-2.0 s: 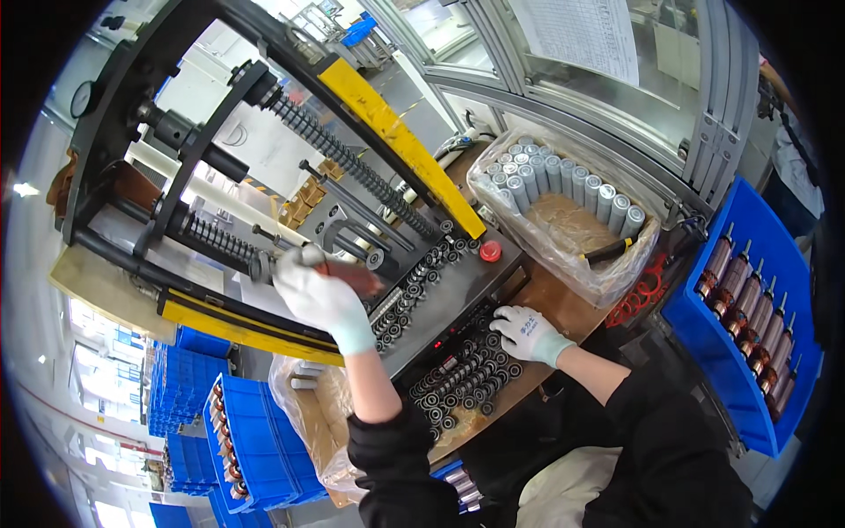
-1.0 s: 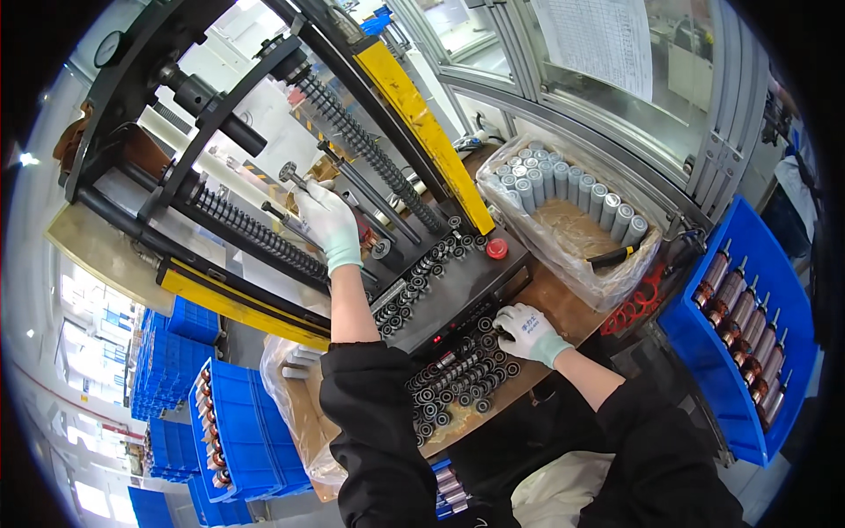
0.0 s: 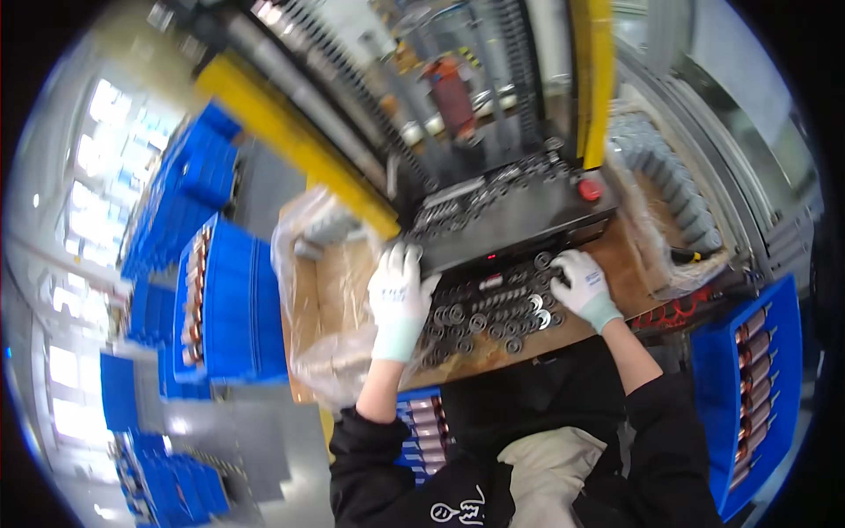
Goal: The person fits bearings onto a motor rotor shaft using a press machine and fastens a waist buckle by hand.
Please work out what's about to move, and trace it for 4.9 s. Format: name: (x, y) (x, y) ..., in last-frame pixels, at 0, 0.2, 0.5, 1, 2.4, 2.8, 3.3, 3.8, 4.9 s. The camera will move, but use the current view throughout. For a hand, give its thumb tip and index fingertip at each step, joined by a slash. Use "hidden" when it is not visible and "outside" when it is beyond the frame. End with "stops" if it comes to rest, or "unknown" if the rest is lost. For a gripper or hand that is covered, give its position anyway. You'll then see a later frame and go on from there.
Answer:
copper-wound motor rotor: (452, 96) (452, 96) (452, 96) (452, 96) (452, 96) (452, 96) (452, 96) (457, 93) (749, 445)
copper-wound motor rotor: hidden hidden hidden hidden (468, 326) (473, 326) (479, 326) stops
steel ball bearing: (558, 273) (567, 266) (588, 254) (574, 270) (543, 271) (525, 286) (501, 305) (477, 323) hidden
left hand: (431, 276)/(417, 249) (459, 286)/(444, 269) (442, 401)/(442, 394) (425, 483)/(426, 484) (458, 312)/(479, 312) (531, 325)/(524, 307) (510, 309)/(508, 302) (480, 326)/(490, 309) (465, 299)/(478, 301)
right hand: (555, 280)/(557, 266) (565, 271)/(563, 252) (580, 262)/(579, 242) (564, 272)/(568, 258) (537, 278)/(536, 267) (501, 328)/(476, 313) (487, 321)/(464, 291) (438, 78)/(434, 54) (771, 419)/(779, 416)

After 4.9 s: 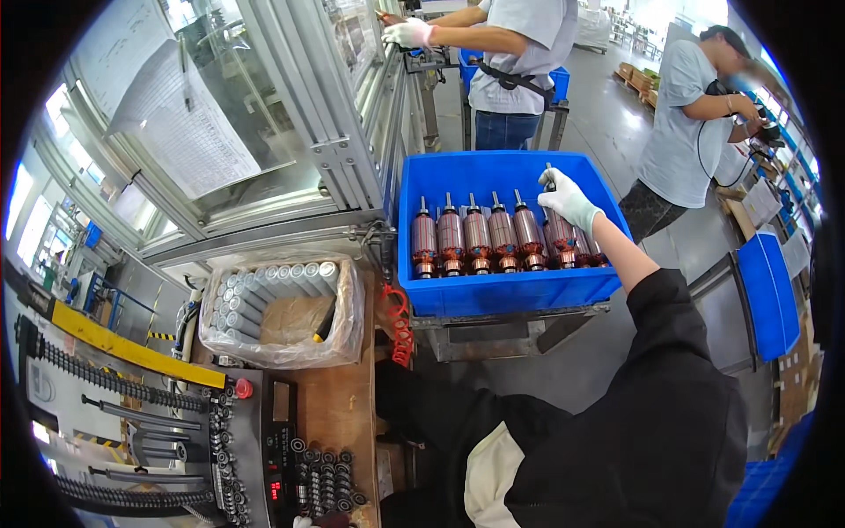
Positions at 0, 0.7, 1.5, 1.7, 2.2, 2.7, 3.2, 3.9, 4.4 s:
copper-wound motor rotor: (560, 227) (520, 243) stops
copper-wound motor rotor: (330, 523) (333, 525) (329, 520) outside outside (143, 453) stops
steel ball bearing: hidden outside (320, 527) outside outside (83, 452) (90, 441) hidden hidden
left hand: outside/(301, 520) outside/(317, 518) outside/(325, 512) outside/(318, 520) outside (91, 449)/(99, 442) (104, 438)/(105, 438) (276, 525)/outside outside
right hand: (542, 196)/(542, 182) (367, 336)/(346, 326) (200, 445)/(186, 440) (215, 456)/(207, 454) (323, 435)/(306, 431) (317, 431)/(306, 421) (314, 426)/(311, 418) (311, 412)/(317, 402) (310, 387)/(315, 373)

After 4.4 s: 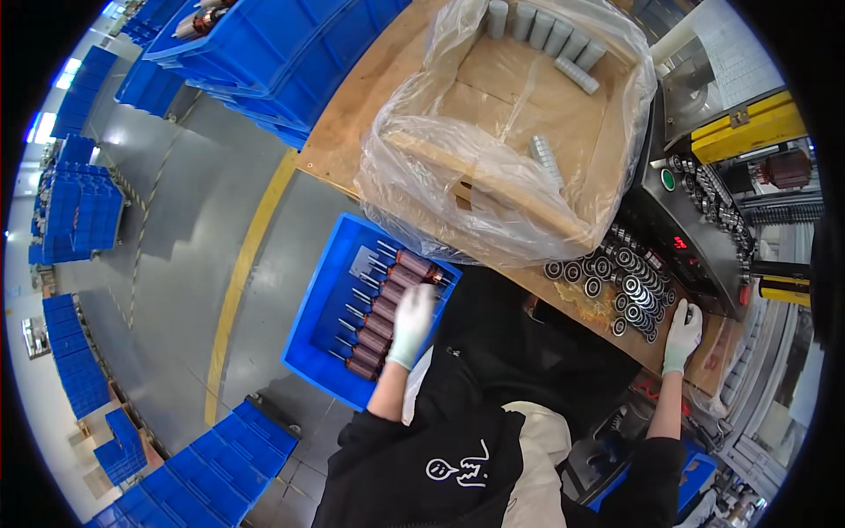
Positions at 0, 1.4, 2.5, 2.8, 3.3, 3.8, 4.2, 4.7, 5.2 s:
copper-wound motor rotor: (786, 169) (786, 169) (786, 169) (786, 169) (780, 144) (719, 507) outside (606, 525) hidden
copper-wound motor rotor: hidden (506, 307) (634, 282) (662, 275) (650, 307) (648, 303) (638, 291) (625, 277) (663, 307)
steel ball bearing: hidden hidden hidden (704, 286) (686, 317) (717, 312) stops
left hand: (429, 298)/(432, 291) (455, 244)/(487, 273) (676, 324)/(683, 303) (678, 275)/(668, 288) (655, 309)/(661, 302) (686, 283)/(663, 277) (661, 257)/(656, 237) (651, 248)/(648, 238) (688, 304)/(668, 303)
right hand: (684, 302)/(684, 309) (671, 290)/(667, 289) (692, 320)/(707, 283) (784, 220)/(794, 199) unknown

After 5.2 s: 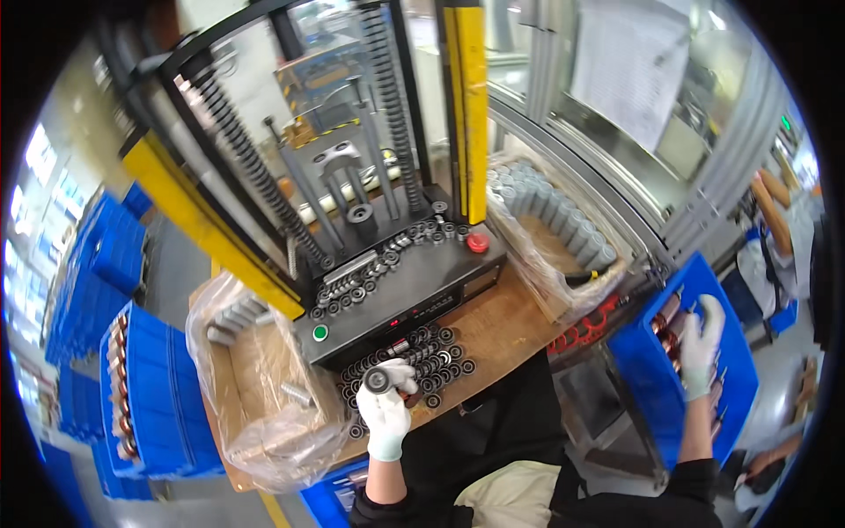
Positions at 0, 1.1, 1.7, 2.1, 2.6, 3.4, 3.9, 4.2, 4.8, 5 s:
copper-wound motor rotor: (397, 388) (410, 381) (359, 285) (334, 182) stops
copper-wound motor rotor: hidden hidden hidden hidden hidden hidden (402, 515) (415, 509) (401, 518) (359, 510)
steel ball bearing: (378, 380) (393, 377) (285, 258) (299, 101) (308, 112) (308, 112) hidden hidden hidden hidden
steel ball bearing: hidden hidden (463, 326) (459, 326) (472, 334) (486, 325) (501, 301) (517, 293) (499, 316) (484, 325)
left hand: (381, 383)/(407, 374) (402, 378)/(415, 370) (287, 272)/(319, 260) (296, 116)/(303, 132) (352, 267)/(334, 258) (374, 403)/(352, 394) (373, 508)/(371, 519) (373, 511)/(386, 523) (359, 523)/(366, 522) (333, 506)/(353, 504)
right hand: (695, 318)/(703, 299) (378, 258)/(371, 248) (459, 340)/(463, 328) (456, 334)/(457, 323) (459, 342)/(474, 338) (470, 331)/(485, 327) (486, 304)/(497, 305) (504, 297)/(515, 298) (475, 321)/(487, 320) (471, 324)/(482, 322)

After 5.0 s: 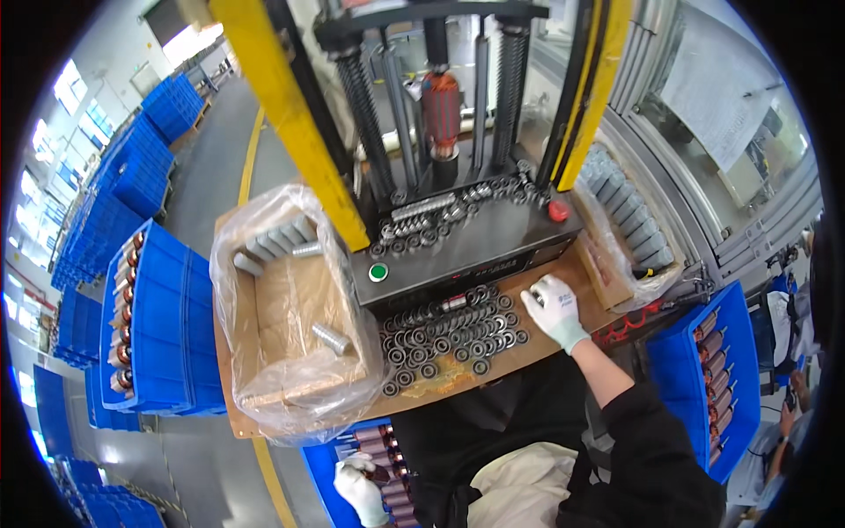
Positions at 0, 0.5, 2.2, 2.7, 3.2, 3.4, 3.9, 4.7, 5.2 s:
copper-wound motor rotor: (441, 108) (441, 108) (441, 108) (441, 108) (441, 108) (441, 108) (441, 108) (441, 108) (442, 77)
copper-wound motor rotor: (371, 473) (441, 347) (445, 341) (445, 352) (441, 339) (459, 337) (453, 335) (439, 340) (436, 341)
steel ball bearing: (537, 297) (470, 333) (439, 331) (441, 343) (434, 331) (453, 329) (449, 327) (434, 332) (416, 325)
left hand: (342, 464)/(363, 465) (436, 332)/(448, 331) (447, 325)/(458, 327) (446, 348)/(456, 345) (446, 332)/(456, 330) (456, 332)/(463, 333) (446, 331)/(459, 331) (441, 336)/(454, 331) (428, 328)/(441, 330)
right hand: (525, 293)/(535, 293) (491, 335)/(476, 319) unknown

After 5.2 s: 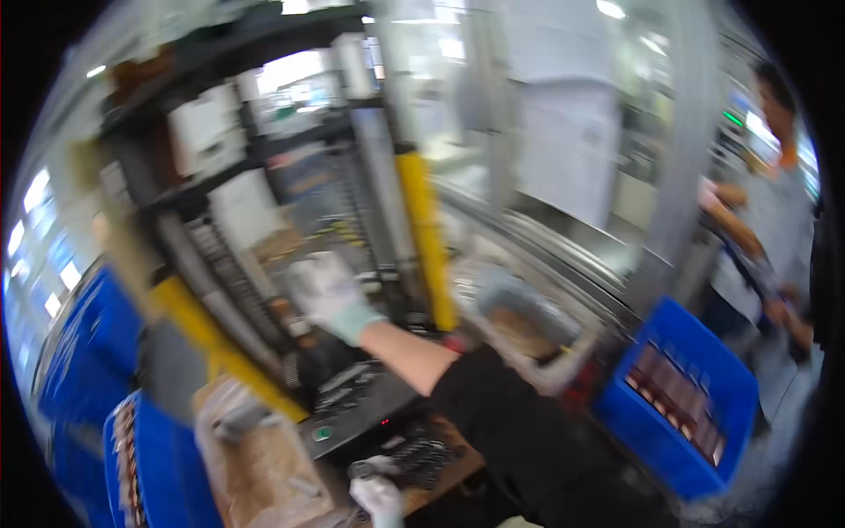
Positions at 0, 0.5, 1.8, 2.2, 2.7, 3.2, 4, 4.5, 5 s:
copper-wound motor rotor: (317, 286) (694, 354) hidden hidden hidden hidden hidden hidden hidden
copper-wound motor rotor: (378, 478) hidden (378, 481) (376, 485) (377, 487) (329, 313) (318, 312) stops
steel ball bearing: (360, 470) hidden (366, 479) (365, 482) (331, 473) (261, 262) (288, 250) stops
small steel ball bearing: hidden hidden (391, 373) (341, 334) (339, 335) hidden hidden hidden hidden
left hand: (368, 470)/(384, 469) (353, 472)/(370, 471) (371, 474)/(393, 477) (376, 478)/(391, 477) (340, 478)/(360, 475) (290, 273)/(297, 277) (317, 322)/(302, 296) unknown
right hand: (302, 294)/(296, 277) (681, 361)/(687, 341) (395, 385)/(398, 375) (341, 337)/(346, 331) (434, 412)/(441, 410) (482, 408)/(492, 417) (486, 407)/(498, 415) (488, 401)/(498, 410) (491, 398)/(498, 405)

